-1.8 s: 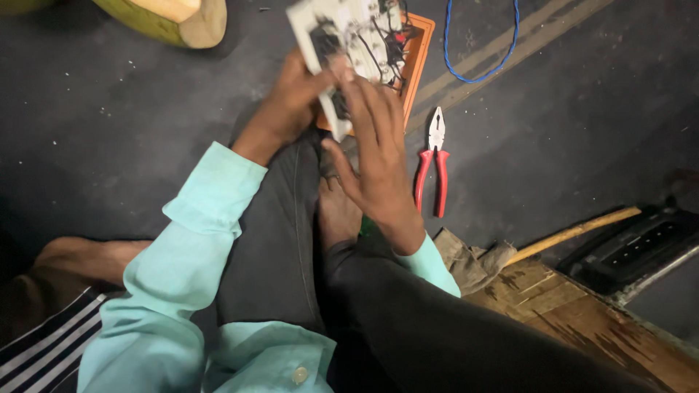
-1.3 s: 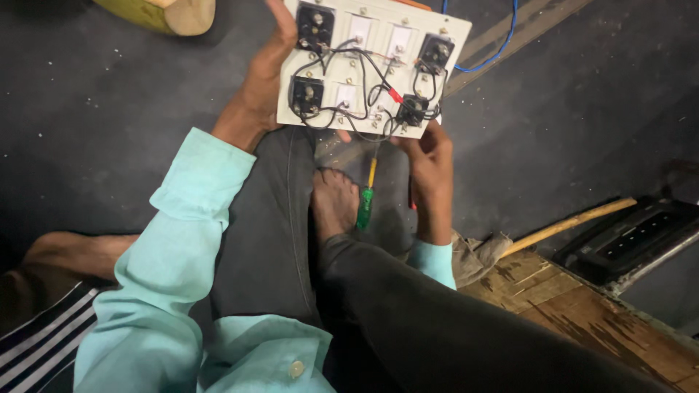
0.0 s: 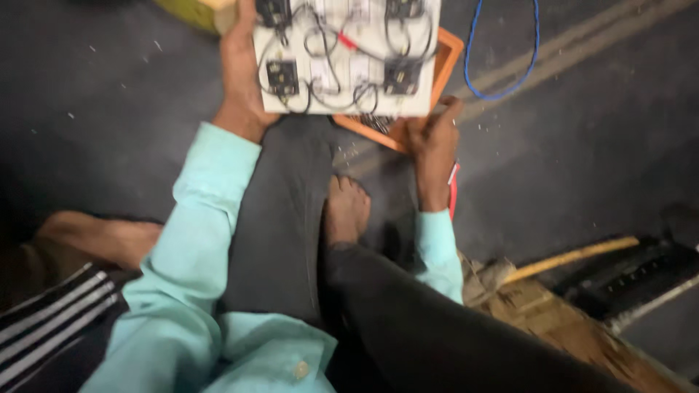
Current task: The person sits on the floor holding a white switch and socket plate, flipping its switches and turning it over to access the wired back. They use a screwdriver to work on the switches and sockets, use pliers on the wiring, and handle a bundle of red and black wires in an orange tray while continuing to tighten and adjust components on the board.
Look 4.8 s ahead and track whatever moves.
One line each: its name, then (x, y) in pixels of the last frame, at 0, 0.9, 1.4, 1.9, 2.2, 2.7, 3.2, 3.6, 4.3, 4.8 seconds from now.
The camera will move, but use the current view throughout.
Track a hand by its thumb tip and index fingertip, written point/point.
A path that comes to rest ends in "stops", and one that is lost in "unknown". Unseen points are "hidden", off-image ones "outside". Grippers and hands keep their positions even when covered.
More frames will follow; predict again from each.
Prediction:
white switch and socket plate: (345, 49) (311, 34) (292, 25) (397, 61) (399, 102) (422, 67) (404, 50) (403, 93) (391, 83) (391, 83)
orange plastic tray: (406, 115) (551, 107) (415, 109) stops
green-handled screwdriver: (433, 217) (433, 217) (433, 217) (434, 224) (443, 215) (475, 200) (428, 185) (462, 166) (536, 185) (586, 246)
bundle of red and black wires: (377, 122) (535, 115) (392, 136) stops
right hand: (412, 113)/(437, 97) (550, 169)/(567, 155) (461, 149)/(472, 145) (434, 190)/(458, 188) (446, 185)/(461, 188) (481, 170)/(494, 164) (430, 162)/(416, 135) (467, 155)/(452, 145) (535, 187)/(541, 183) (572, 251)/(590, 256)

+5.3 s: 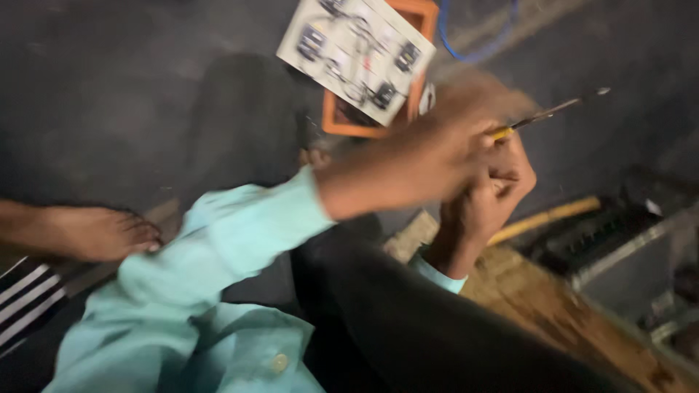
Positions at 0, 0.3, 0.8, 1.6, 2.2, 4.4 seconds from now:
green-handled screwdriver: (508, 131) (529, 65) (515, 38) (539, 21) (541, 4) (501, 60)
red-handled pliers: (426, 104) (426, 104) (454, 134) (489, 107) (585, 111) (453, 122)
left hand: (504, 149)/(515, 92) (512, 78)/(533, 73) (522, 35)/(527, 36) (537, 22)/(542, 2) (533, 9)/outside (515, 16)/(519, 13)
right hand: (484, 139)/(479, 158) (439, 139)/(481, 120) (422, 158)/(458, 149) (440, 126)/(481, 113) (482, 143)/(543, 133) (438, 120)/(490, 96)

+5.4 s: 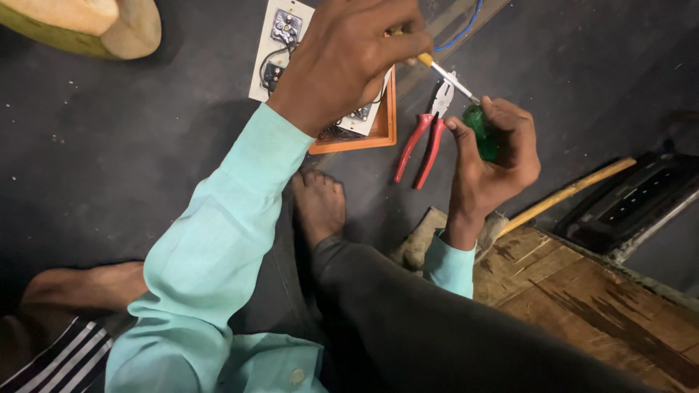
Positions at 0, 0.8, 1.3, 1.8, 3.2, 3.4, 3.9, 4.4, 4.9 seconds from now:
white switch and socket plate: (293, 55) (293, 55) (293, 55) (329, 72) (355, 68) (351, 63) (327, 62) stops
green-handled screwdriver: (453, 83) (448, 96) (441, 122) (451, 93) (492, 54) (494, 55) (498, 74) (488, 71) (503, 79)
left hand: (396, 53)/(412, 47) (402, 68)/(417, 62) (417, 127)/(417, 114) (287, 29)/(263, 16) (292, 41)/(315, 22) (353, 74)/(355, 23) (348, 71)/(340, 27) (334, 43)/(338, 15) (348, 55)/(348, 19)
right hand: (452, 114)/(488, 117) (445, 121)/(474, 111) (445, 134)/(454, 119) (435, 127)/(454, 110) (431, 88)/(445, 74) (429, 81)/(445, 70) (429, 93)/(440, 85) (432, 84)/(434, 80) (451, 87)/(452, 80)

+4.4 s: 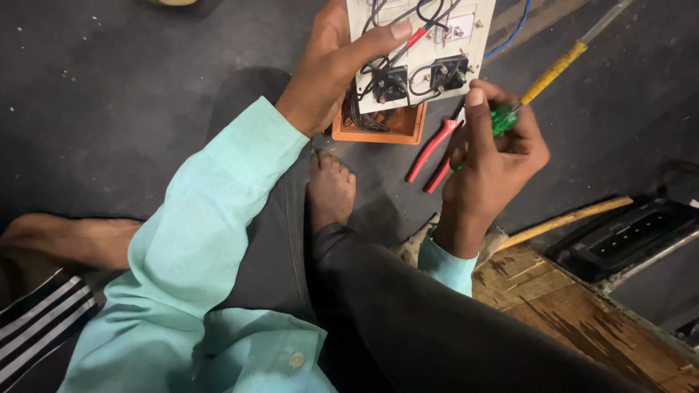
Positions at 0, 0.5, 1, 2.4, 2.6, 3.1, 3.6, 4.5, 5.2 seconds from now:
white switch and socket plate: (421, 46) (423, 50) (433, 52) (433, 67) (435, 69) (434, 68) (448, 68) (446, 64) (454, 71)
green-handled screwdriver: (537, 90) (547, 101) (522, 84) (541, 96) (544, 96) (543, 100) (565, 102) (564, 87) (576, 91)
left hand: (397, 33)/(402, 7) (409, 47)/(412, 12) (416, 58)/(419, 8) (375, 14)/(416, 16) (375, 11)/(418, 15) (355, 2)/(414, 13) (400, 62)/(413, 19) (407, 122)/(416, 36) (422, 150)/(409, 77)
right hand: (480, 93)/(481, 89) (494, 99)/(495, 92) (473, 86)/(472, 86) (481, 99)/(480, 105) (481, 98)/(481, 105) (481, 103)/(481, 110) (507, 102)/(497, 116) (513, 99)/(512, 103) (515, 105)/(507, 113)

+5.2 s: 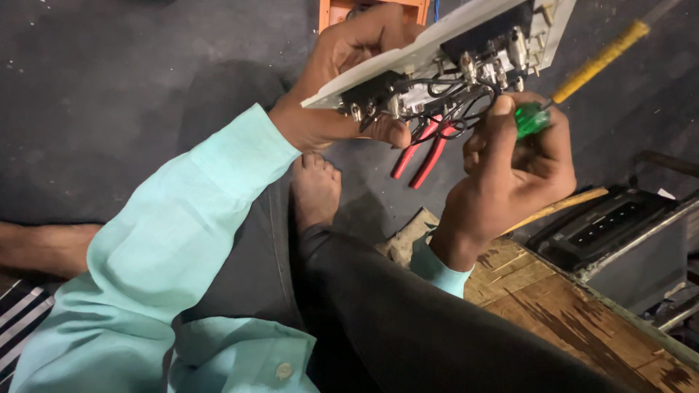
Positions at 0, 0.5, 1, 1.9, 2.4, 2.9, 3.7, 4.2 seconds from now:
white switch and socket plate: (448, 66) (457, 96) (465, 114) (445, 81) (430, 74) (425, 65) (414, 74) (379, 68)
green-handled screwdriver: (570, 87) (575, 90) (603, 81) (533, 109) (503, 97) (501, 89) (492, 66) (452, 58)
left hand: (412, 149)/(398, 71) (420, 101)/(397, 85) (419, 120)/(394, 101) (412, 159)/(416, 90) (399, 137)/(404, 52) (407, 107)/(412, 28) (374, 51)/(378, 26) (349, 26)/(358, 13)
right hand: (507, 101)/(499, 110) (508, 110)/(507, 112) (503, 123)/(513, 112) (501, 127)/(511, 119) (507, 109)/(517, 105) (465, 94)/(474, 90) (467, 64)/(480, 78) (425, 65)/(435, 68)

